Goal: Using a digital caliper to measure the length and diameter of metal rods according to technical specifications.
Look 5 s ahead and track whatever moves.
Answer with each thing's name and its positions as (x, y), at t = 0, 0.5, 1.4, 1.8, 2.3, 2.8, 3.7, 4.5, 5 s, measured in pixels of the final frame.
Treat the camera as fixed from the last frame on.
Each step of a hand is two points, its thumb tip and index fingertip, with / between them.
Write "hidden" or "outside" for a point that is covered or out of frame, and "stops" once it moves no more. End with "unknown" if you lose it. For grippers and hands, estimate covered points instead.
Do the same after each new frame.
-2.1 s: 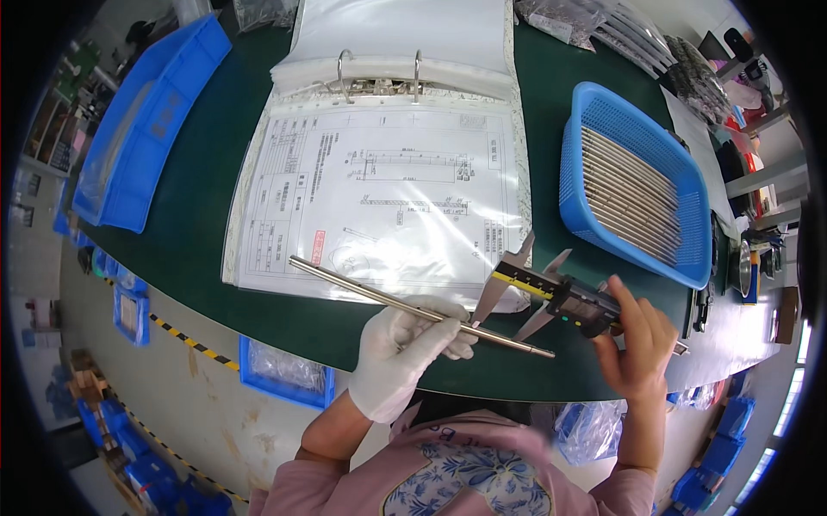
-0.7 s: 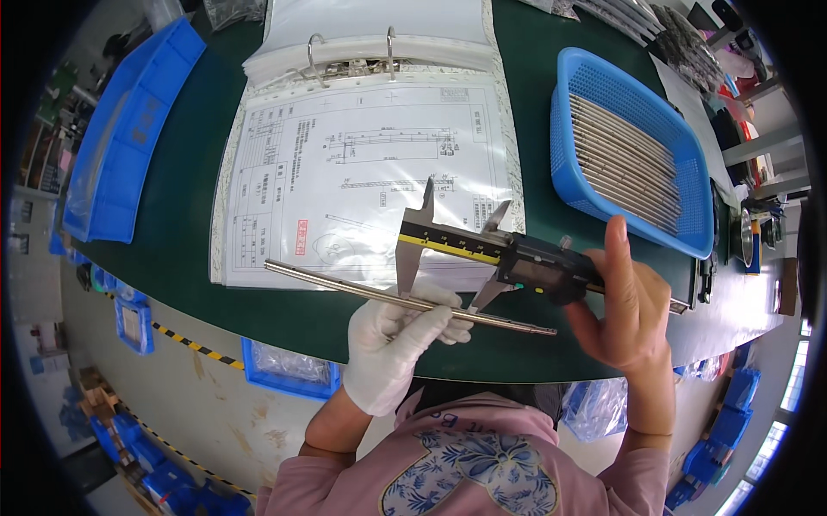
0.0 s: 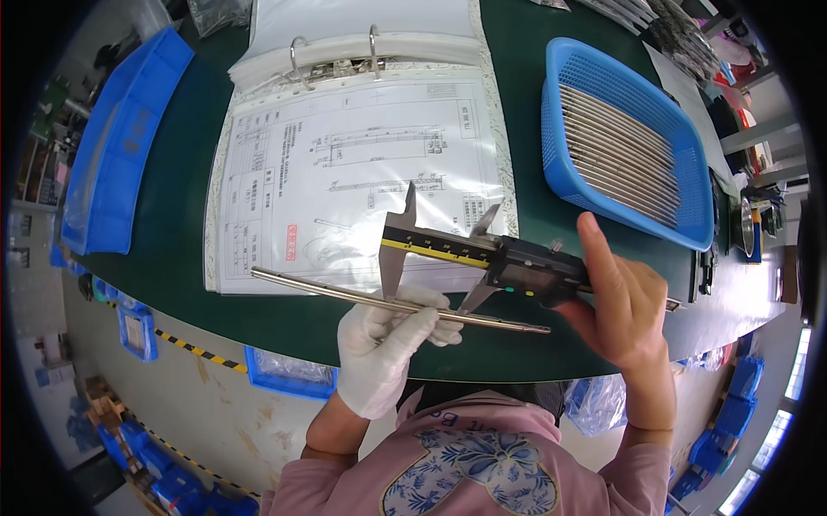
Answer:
digital caliper: (523, 272) (529, 272) (531, 256) (537, 256) (543, 256) (533, 255) (512, 260) (503, 262) (500, 260)
metal rod: (403, 306) (415, 309) (419, 307) (424, 307) (422, 306) (428, 311) (425, 313) stops
left hand: (428, 307)/(440, 301) (401, 306)/(418, 289) (401, 299)/(422, 293) (411, 300)/(432, 296) (415, 302)/(435, 296) (438, 313)/(454, 300) (440, 318)/(452, 308) (423, 319)/(452, 312) (427, 317)/(452, 306)
right hand: (555, 290)/(591, 214) (556, 298)/(581, 223) (554, 288)/(580, 212) (567, 289)/(580, 221) (560, 286)/(580, 230) (563, 281)/(581, 215) (558, 285)/(568, 209) (544, 284)/(565, 211) (537, 285)/(565, 232)

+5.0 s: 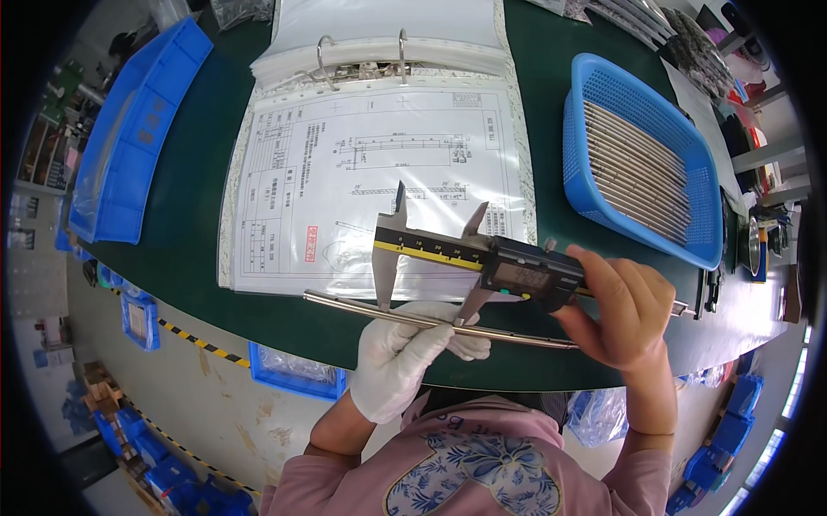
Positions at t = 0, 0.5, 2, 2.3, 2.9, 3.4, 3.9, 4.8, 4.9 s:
digital caliper: (519, 272) (523, 271) (523, 266) (538, 267) (533, 266) (543, 270) (558, 260) (525, 274) (523, 273)
metal rod: (443, 325) (452, 323) (459, 327) (467, 328) (464, 329) (469, 331) stops
left hand: (444, 325)/(468, 315) (435, 325)/(455, 309) (420, 316)/(450, 308) (434, 320)/(462, 312) (429, 319)/(459, 311) (435, 320)/(465, 313) (442, 323)/(471, 314) (458, 337)/(484, 317) (457, 338)/(484, 316)
right hand: (553, 298)/(583, 248) (555, 299)/(587, 264) (551, 300)/(572, 246) (560, 298)/(580, 248) (559, 296)/(578, 247) (561, 301)/(580, 249) (569, 296)/(593, 229) (543, 298)/(581, 265) (540, 297)/(580, 266)

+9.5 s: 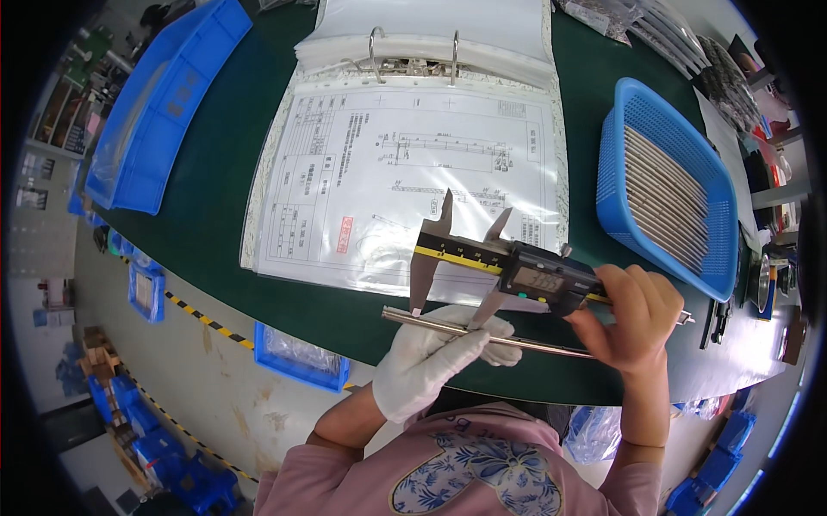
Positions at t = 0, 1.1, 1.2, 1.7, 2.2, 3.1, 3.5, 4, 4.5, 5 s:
digital caliper: (541, 280) (533, 285) (534, 281) (517, 275) (518, 269) (630, 267) (654, 279) (646, 322) (609, 341) (596, 364)
metal rod: (498, 339) (494, 338) (496, 337) (488, 335) (486, 336) (506, 338) (504, 342) (528, 352) (543, 325) (547, 314)
left hand: (477, 335)/(504, 322) (478, 338)/(504, 323) (477, 334)/(499, 323) (476, 339)/(500, 323) (472, 335)/(497, 323) (491, 331)/(518, 328) (486, 330)/(514, 331) (383, 323)/(519, 339) (438, 282)/(509, 342) (451, 265)/(516, 328)
right hand: (562, 304)/(602, 275) (554, 307)/(604, 284) (552, 309)/(605, 286) (537, 305)/(589, 285) (540, 300)/(582, 274) (623, 300)/(651, 256) (652, 310)/(676, 274) (639, 341)/(671, 310) (601, 360)/(648, 328) (581, 382)/(635, 341)

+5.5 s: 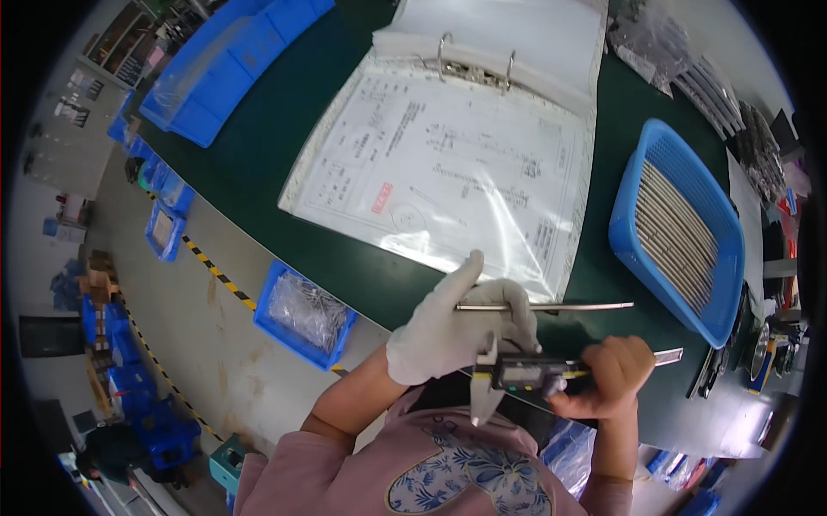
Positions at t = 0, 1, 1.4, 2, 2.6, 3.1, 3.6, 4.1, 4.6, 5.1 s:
digital caliper: (549, 370) (523, 363) (524, 361) (518, 364) (520, 365) (525, 371) (580, 380) (565, 367) (561, 362) (557, 366)
metal rod: (547, 307) (546, 312) (548, 310) (547, 312) (545, 313) (546, 313) (491, 312) stops
left hand: (475, 251)/(520, 315) (480, 257)/(520, 318) (481, 256)/(515, 317) (474, 261)/(505, 320) (476, 260)/(511, 320) (483, 276)/(503, 328) (385, 312)/(362, 338) (389, 302)/(370, 334) (394, 296)/(378, 334) (395, 301)/(377, 340)
right hand: (540, 386)/(591, 365) (530, 379)/(561, 354) (530, 376)/(559, 352) (518, 380)/(557, 360) (523, 379)/(557, 355) (523, 388)/(573, 366) (562, 390)/(614, 365) (549, 384)/(601, 361) (546, 378)/(595, 360) (544, 382)/(593, 362)

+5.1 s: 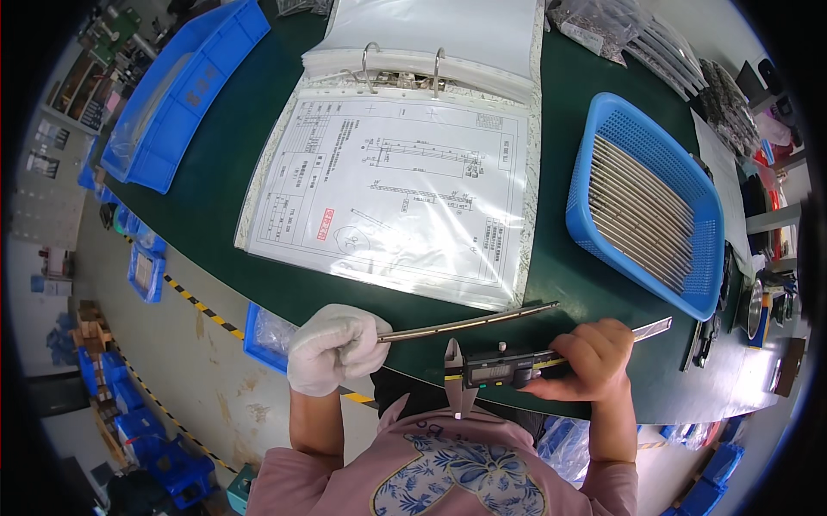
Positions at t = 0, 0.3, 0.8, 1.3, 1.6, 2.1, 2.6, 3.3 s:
digital caliper: (530, 362) (541, 366) (737, 327) (724, 313) (725, 293) (725, 286) hidden hidden
metal rod: (450, 325) (463, 316) (485, 247) (652, 200) (642, 212) hidden hidden hidden
left hand: (349, 322)/(342, 359) (367, 311)/(343, 348) (342, 257)/(360, 281) (626, 176)/(613, 173) (622, 193)/(614, 189) (610, 242)/(623, 187) (620, 236)/(651, 177) (612, 243)/(634, 178)
right hand: (519, 380)/(568, 354) (527, 378)/(575, 353) (724, 342)/(726, 353) (722, 320)/(719, 328) (723, 297)/(722, 306) (725, 289)/(726, 293) (724, 262)/(728, 250) (686, 245)/(686, 238)

